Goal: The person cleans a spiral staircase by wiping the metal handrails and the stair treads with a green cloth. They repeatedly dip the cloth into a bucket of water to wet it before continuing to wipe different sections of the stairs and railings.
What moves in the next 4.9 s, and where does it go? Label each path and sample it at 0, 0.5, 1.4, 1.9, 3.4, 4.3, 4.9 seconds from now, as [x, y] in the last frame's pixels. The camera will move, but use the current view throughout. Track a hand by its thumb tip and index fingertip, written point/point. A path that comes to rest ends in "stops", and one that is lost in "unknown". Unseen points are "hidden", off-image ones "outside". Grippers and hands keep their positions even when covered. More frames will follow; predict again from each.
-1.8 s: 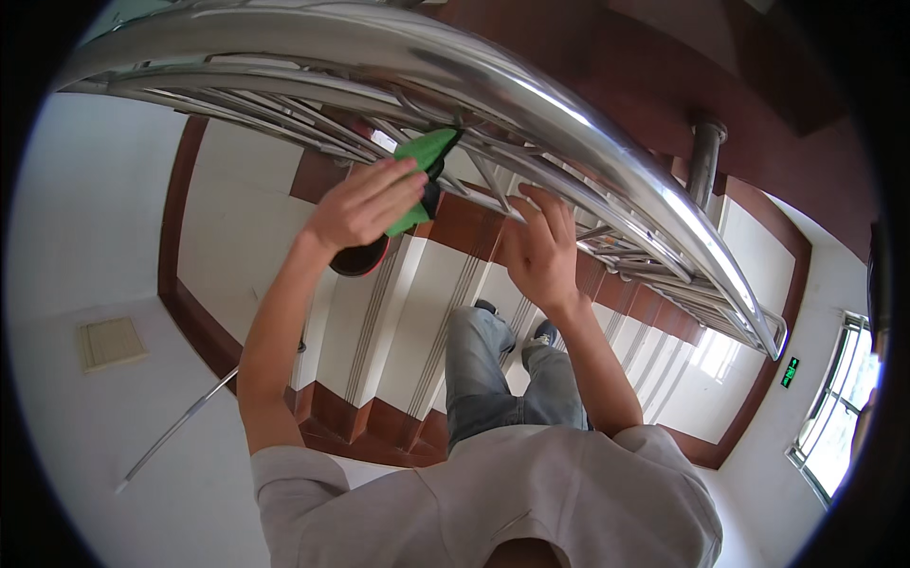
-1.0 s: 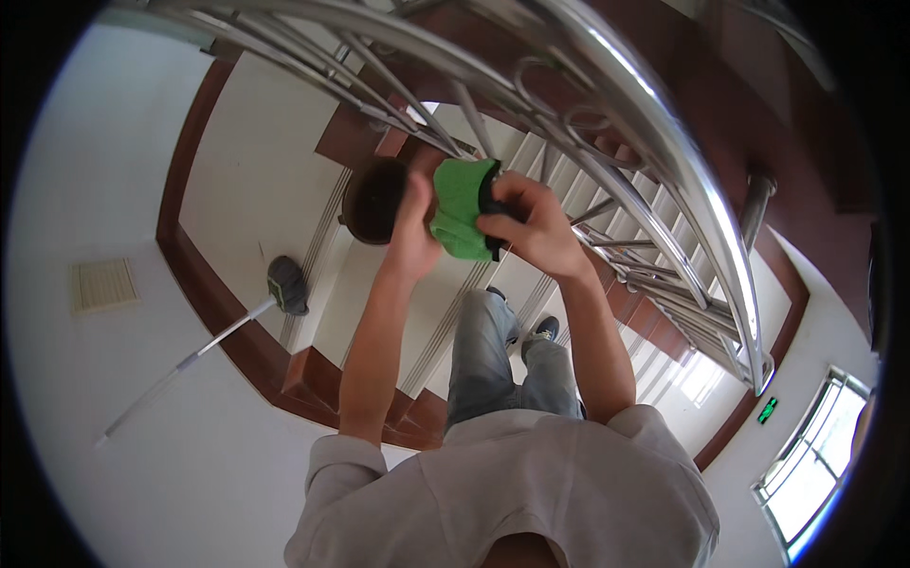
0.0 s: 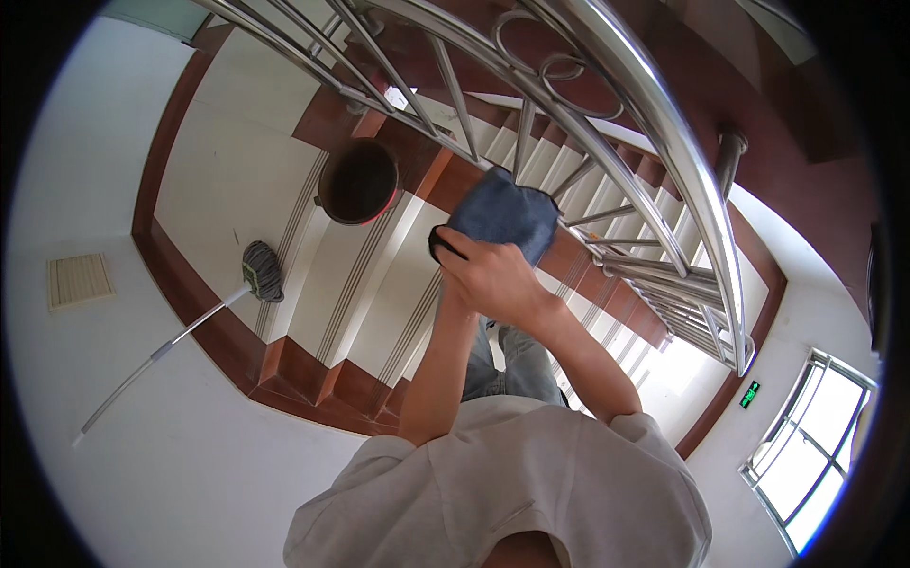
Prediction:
green and dark gray cloth: [502, 219] [449, 61] [460, 38] [464, 48] [477, 140] [480, 136] [475, 115]
left hand: [471, 223]/[478, 208] [476, 64]/[464, 50] [468, 40]/[461, 32] [477, 54]/[471, 51] [489, 139]/[483, 140] [490, 137]/[485, 139] [482, 119]/[479, 121]
right hand: [453, 273]/[444, 254] [473, 116]/[479, 96] [430, 80]/[443, 67] [433, 94]/[442, 85] [463, 152]/[471, 142] [467, 148]/[472, 140] [457, 133]/[462, 127]

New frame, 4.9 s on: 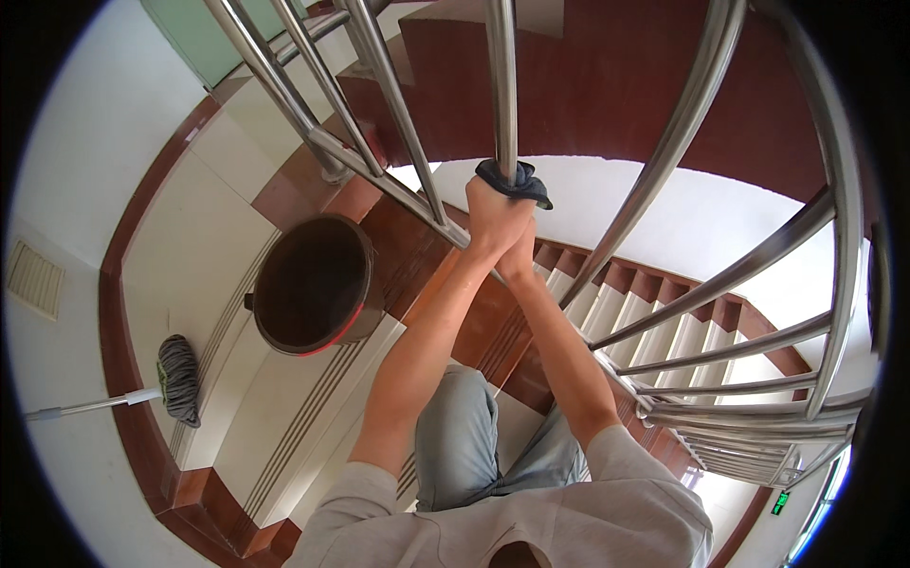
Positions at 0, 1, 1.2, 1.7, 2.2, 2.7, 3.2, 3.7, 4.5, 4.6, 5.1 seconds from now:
green and dark gray cloth: [513, 185] [517, 33] outside outside [479, 66] [518, 122] [513, 220] [513, 249] [438, 287] [454, 247] [458, 238]
left hand: [528, 185]/[523, 188] [535, 31]/[533, 32] outside outside outside [527, 127]/[523, 125] [529, 222]/[527, 218] [531, 249]/[526, 249] [449, 294]/[440, 268] [472, 262]/[468, 237] [498, 260]/[491, 258]
right hand: [480, 218]/[488, 212] [466, 83]/[478, 74] [472, 43]/[481, 45] outside outside [478, 172]/[499, 146] [485, 251]/[498, 237] [491, 271]/[500, 263] [463, 316]/[469, 287] [468, 319]/[476, 293] [502, 347]/[502, 335]

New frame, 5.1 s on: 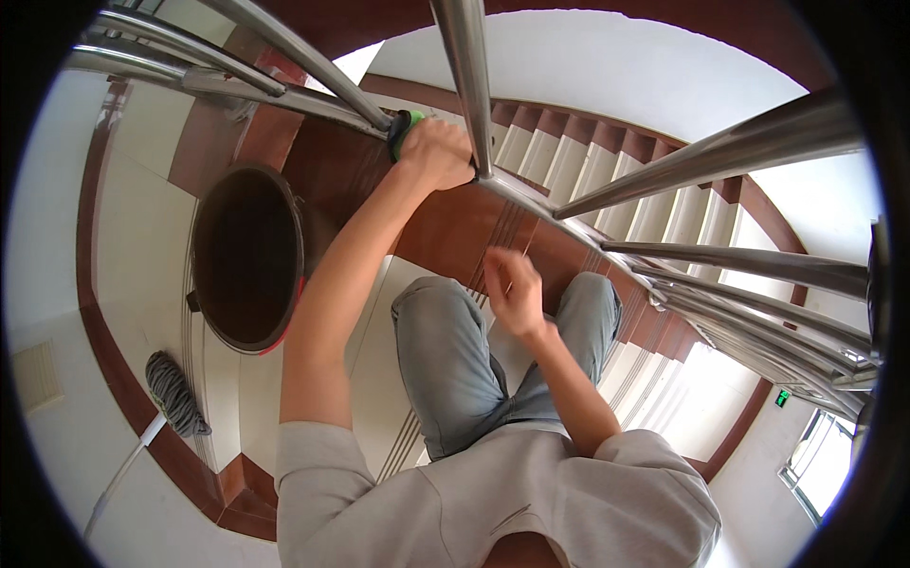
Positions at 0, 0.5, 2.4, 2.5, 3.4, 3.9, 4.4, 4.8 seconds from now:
green and dark gray cloth: [412, 136] [419, 124] [434, 135] [433, 136] [457, 147] [478, 187] [508, 182] [522, 190]
left hand: [469, 154]/[459, 152] [435, 150]/[437, 138] [465, 170]/[471, 156] [463, 168]/[469, 155] [416, 148]/[420, 147] [484, 206]/[468, 158] [522, 218]/[517, 179] [509, 193]/[513, 187]
right hand: [491, 268]/[489, 253] [438, 192]/[426, 137] [513, 315]/[509, 308] [511, 315]/[506, 308] [526, 314]/[522, 308] [535, 313]/[531, 306] [533, 313]/[528, 307] [540, 327]/[536, 322]

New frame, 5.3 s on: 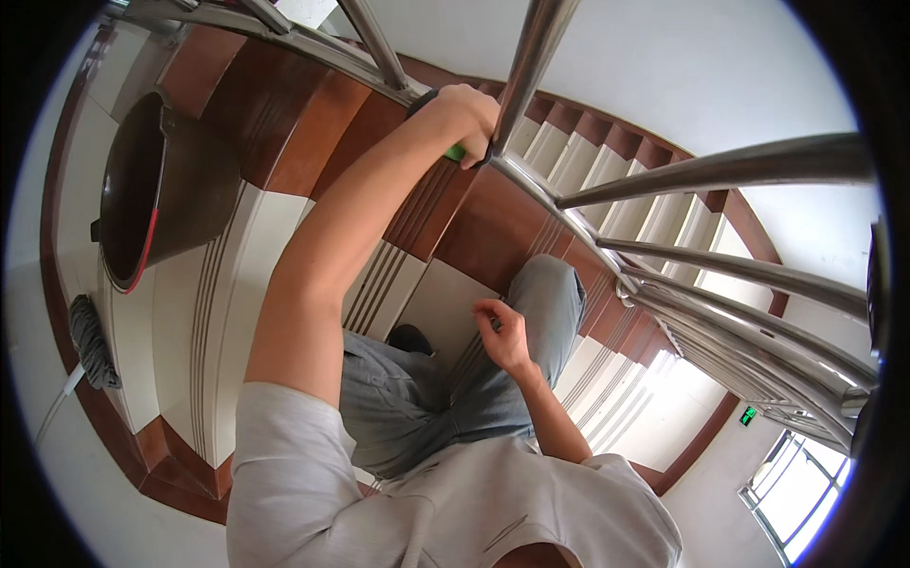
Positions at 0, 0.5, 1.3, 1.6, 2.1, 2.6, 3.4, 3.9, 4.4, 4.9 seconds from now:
green and dark gray cloth: [448, 131] [449, 117] [457, 154] [476, 143] [420, 93] [455, 148] [416, 96] [477, 126] [448, 189] [455, 196]
left hand: [458, 158]/[475, 143] [432, 99]/[431, 102] [447, 141]/[462, 136] [468, 127]/[469, 128] [407, 85]/[405, 77] [471, 137]/[465, 132] [391, 87]/[397, 84] [460, 137]/[464, 123] [442, 181]/[448, 170] [382, 383]/[436, 157]
right hand: [482, 311]/[477, 306] [487, 323]/[483, 316] [486, 315]/[483, 308] [485, 313]/[480, 309] [483, 313]/[479, 310] [488, 325]/[487, 319] [480, 313]/[477, 308] [478, 322]/[476, 318] [485, 301]/[480, 295] [564, 254]/[577, 212]

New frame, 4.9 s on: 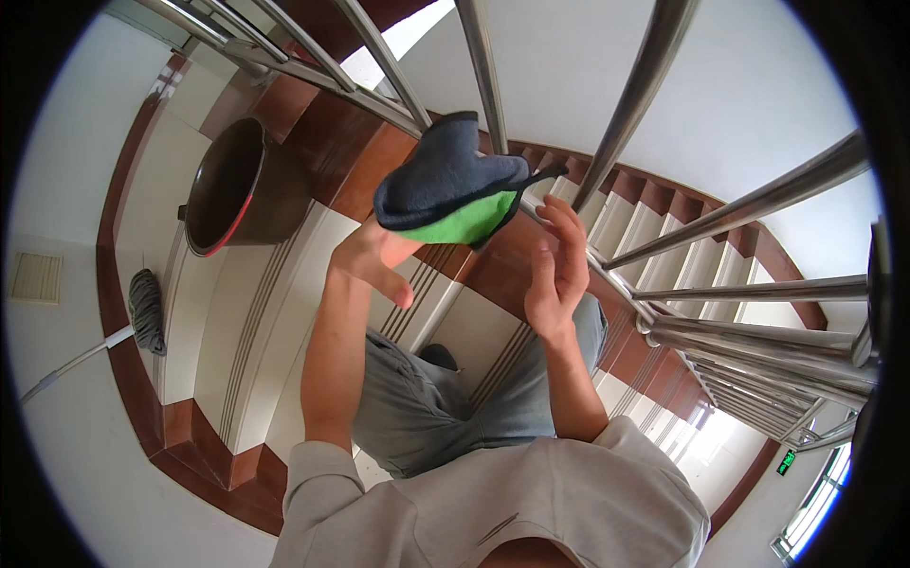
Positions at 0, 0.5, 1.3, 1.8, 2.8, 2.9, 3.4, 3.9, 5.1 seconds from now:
green and dark gray cloth: [451, 187] [431, 167] outside outside [460, 80] [359, 74] [265, 191] hidden [252, 202]
left hand: [395, 312]/[443, 169] [402, 216]/[448, 163] [447, 192]/[439, 166] [368, 360]/[353, 345] outside outside [328, 479]/[312, 462] [344, 498]/[335, 485] [222, 203]/[240, 203]
right hand: [541, 240]/[546, 207] [519, 255]/[500, 237] outside outside outside/[491, 2] outside/[381, 6] [268, 206]/[276, 194] [317, 232]/[308, 211] [273, 196]/[269, 200]

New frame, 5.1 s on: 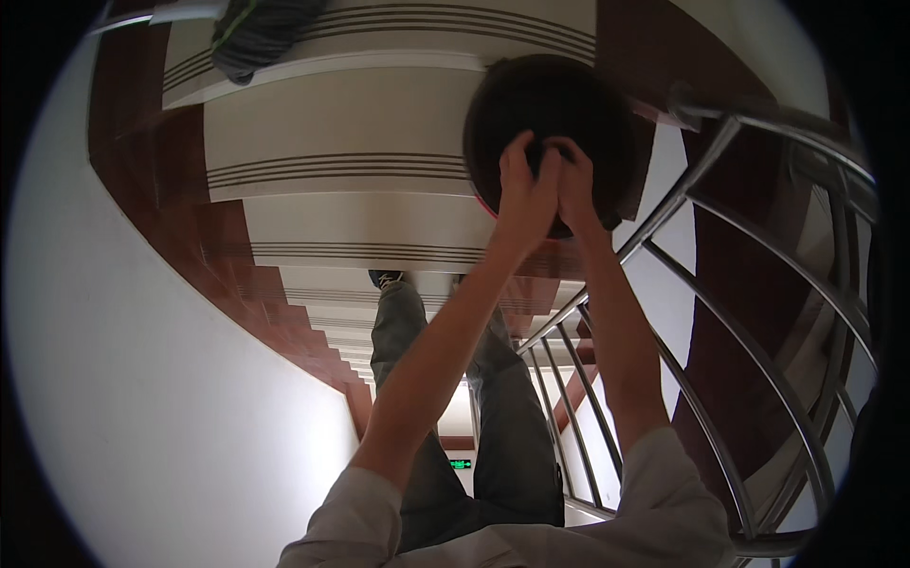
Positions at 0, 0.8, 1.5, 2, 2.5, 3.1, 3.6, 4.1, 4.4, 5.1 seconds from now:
green and dark gray cloth: [540, 151] [539, 142] [528, 124] [529, 126] [523, 113] [536, 135] [542, 149] hidden hidden hidden
left hand: [543, 153]/[538, 144] [530, 120]/[516, 112] [504, 155]/[502, 141] [493, 150]/[509, 115] [503, 167]/[512, 133] [509, 118]/[534, 135] [512, 132]/[537, 136] [511, 144]/[534, 147] [503, 144]/[527, 150] [512, 136]/[534, 145]
right hand: [547, 160]/[539, 142] [559, 120]/[558, 116] [534, 157]/[536, 132] [540, 157]/[546, 126] [528, 146]/[526, 130] [530, 145]/[534, 148] [516, 132]/[538, 154] [524, 140]/[542, 157] [523, 142]/[538, 160] [532, 138]/[542, 161]

